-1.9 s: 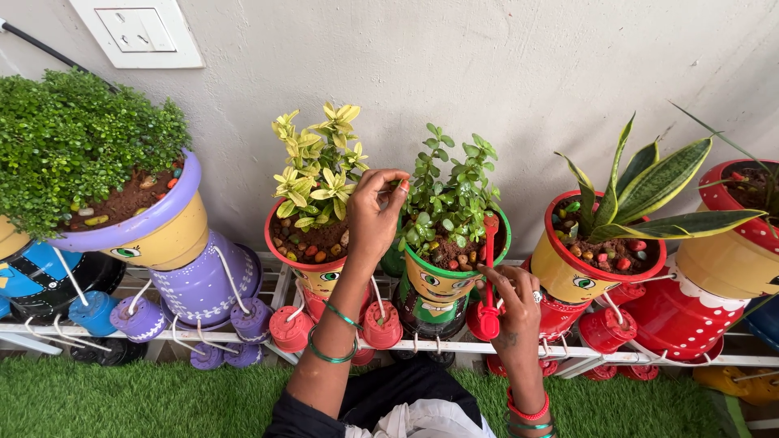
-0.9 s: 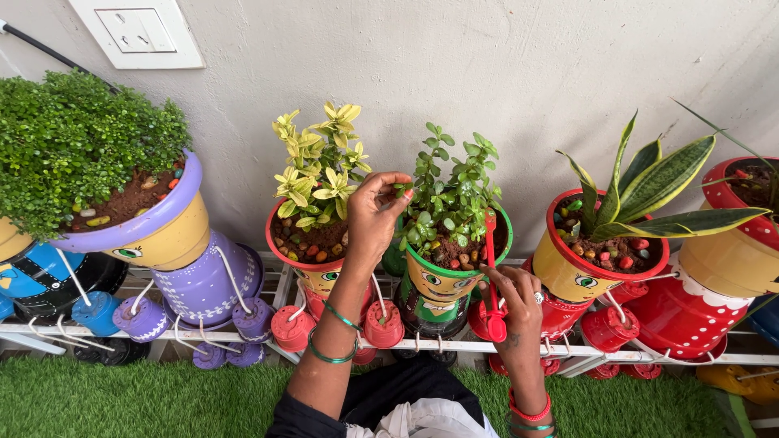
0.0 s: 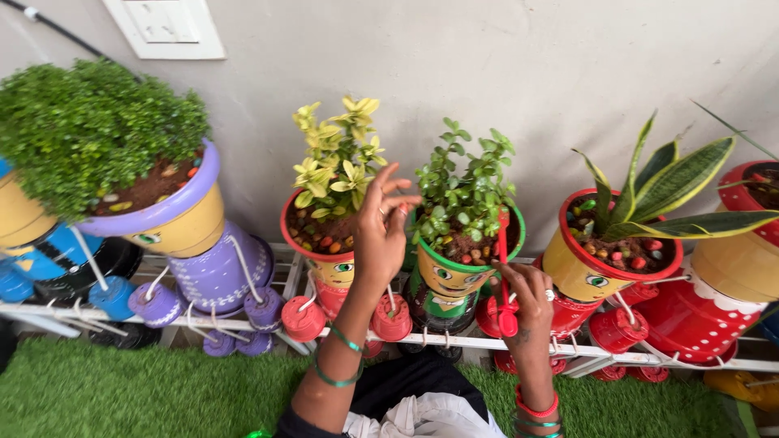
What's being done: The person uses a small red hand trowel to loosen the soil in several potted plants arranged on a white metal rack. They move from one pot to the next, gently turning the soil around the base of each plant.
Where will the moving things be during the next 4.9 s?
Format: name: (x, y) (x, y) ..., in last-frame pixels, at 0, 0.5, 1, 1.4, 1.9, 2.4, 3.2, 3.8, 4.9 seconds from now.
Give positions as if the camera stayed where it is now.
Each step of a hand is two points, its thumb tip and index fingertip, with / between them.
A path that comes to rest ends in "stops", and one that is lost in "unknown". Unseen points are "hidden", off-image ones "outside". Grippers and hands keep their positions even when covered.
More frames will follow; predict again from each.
small red hand trowel: (504, 273) (557, 285) (498, 271) (509, 279) (515, 284) (520, 286) (539, 294) stops
left hand: (402, 210)/(395, 166) (143, 355)/(92, 353) unknown
right hand: (493, 280)/(498, 260) (543, 289)/(548, 279) (487, 273)/(490, 259) (499, 281)/(503, 265) (506, 285)/(512, 272) (512, 286)/(517, 273) (534, 294)/(537, 281) (536, 298)/(540, 284) (539, 282)/(543, 278)

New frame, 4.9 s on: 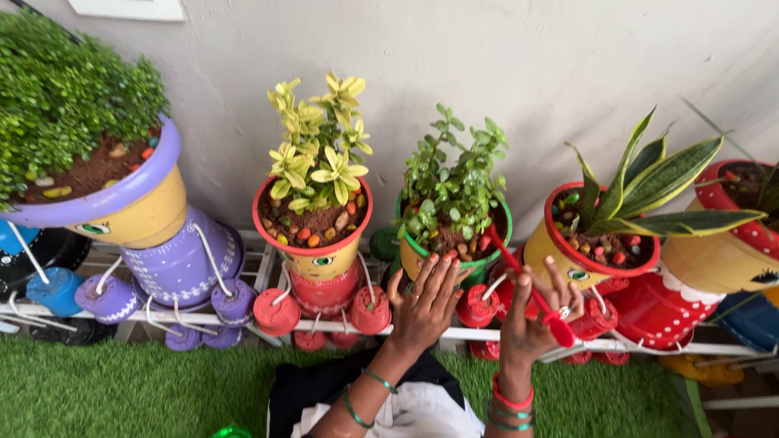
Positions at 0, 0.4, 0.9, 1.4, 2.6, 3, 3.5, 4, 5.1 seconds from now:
small red hand trowel: (526, 280) (524, 274) (520, 276) (520, 276) (518, 264) (521, 262) (526, 269) (533, 270) (521, 282)
left hand: (456, 289)/(454, 263) (452, 287)/(456, 266) (443, 286)/(456, 267) stops

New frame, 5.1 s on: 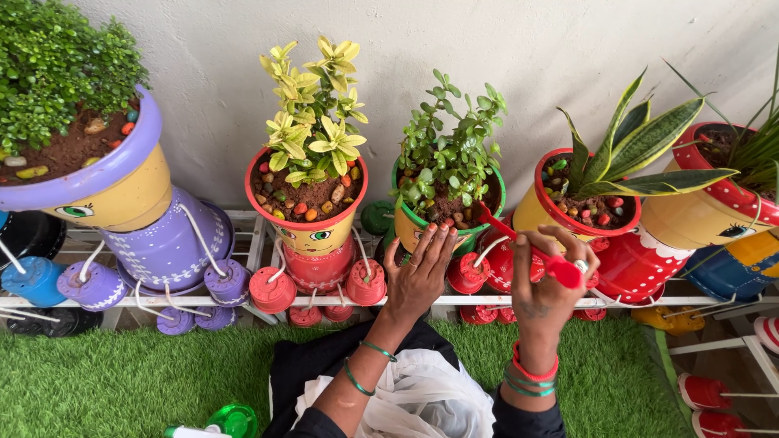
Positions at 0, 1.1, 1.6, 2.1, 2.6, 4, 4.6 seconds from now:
small red hand trowel: (523, 241) (534, 240) (536, 231) (528, 212) (516, 206) (526, 211) (516, 206)
right hand: (522, 238)/(527, 237) (530, 235)/(535, 232) (532, 226)/(536, 221) (526, 216)/(533, 210) (508, 210)/(514, 203) (520, 209)/(524, 203) (508, 202)/(513, 196)

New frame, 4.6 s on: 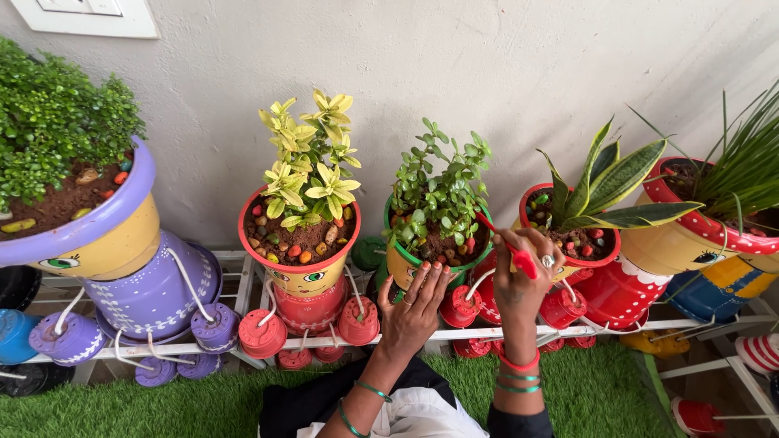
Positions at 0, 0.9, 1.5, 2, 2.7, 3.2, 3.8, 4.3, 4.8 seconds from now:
small red hand trowel: (504, 242) (516, 250) (504, 243) (520, 261) (513, 256) (512, 241) (508, 229) (520, 193) (506, 168)
right hand: (496, 239)/(500, 233) (507, 249)/(513, 244) (500, 241)/(504, 237) (515, 256)/(522, 257) (507, 250)/(513, 252) (505, 232)/(516, 236) (505, 215)/(512, 221) (524, 170)/(531, 194) (505, 152)/(509, 171)

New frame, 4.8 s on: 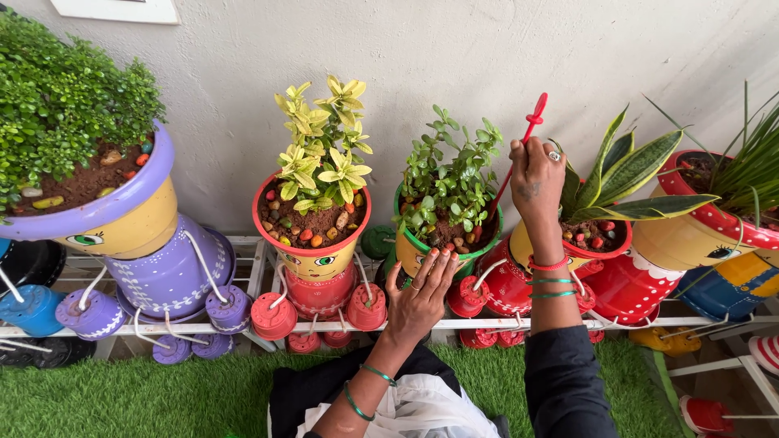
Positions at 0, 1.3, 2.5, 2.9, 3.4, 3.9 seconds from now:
small red hand trowel: (517, 158) (529, 215) (524, 221) (538, 228) (524, 219) (520, 209)
right hand: (516, 141)/(520, 161) (527, 206)/(527, 213) (524, 212)/(518, 217) (534, 220)/(533, 222) (524, 212)/(523, 217) (515, 206)/(515, 206)

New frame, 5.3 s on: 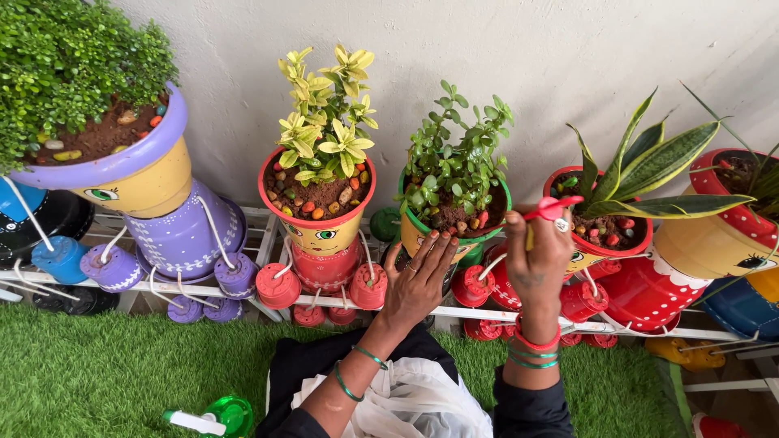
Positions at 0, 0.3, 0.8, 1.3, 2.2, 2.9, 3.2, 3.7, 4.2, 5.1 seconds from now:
small red hand trowel: (529, 217) (522, 208) (547, 217) (538, 214) (547, 210) (546, 202) (548, 205) (544, 203) (525, 208) (542, 184)
right hand: (510, 210)/(514, 213) (507, 205)/(514, 215) (541, 206)/(536, 211) (533, 202)/(526, 206) (546, 199)/(540, 207) (543, 193)/(540, 201) (541, 196)/(537, 205) (545, 198)/(541, 205) (526, 201)/(523, 203) (547, 166)/(539, 189)

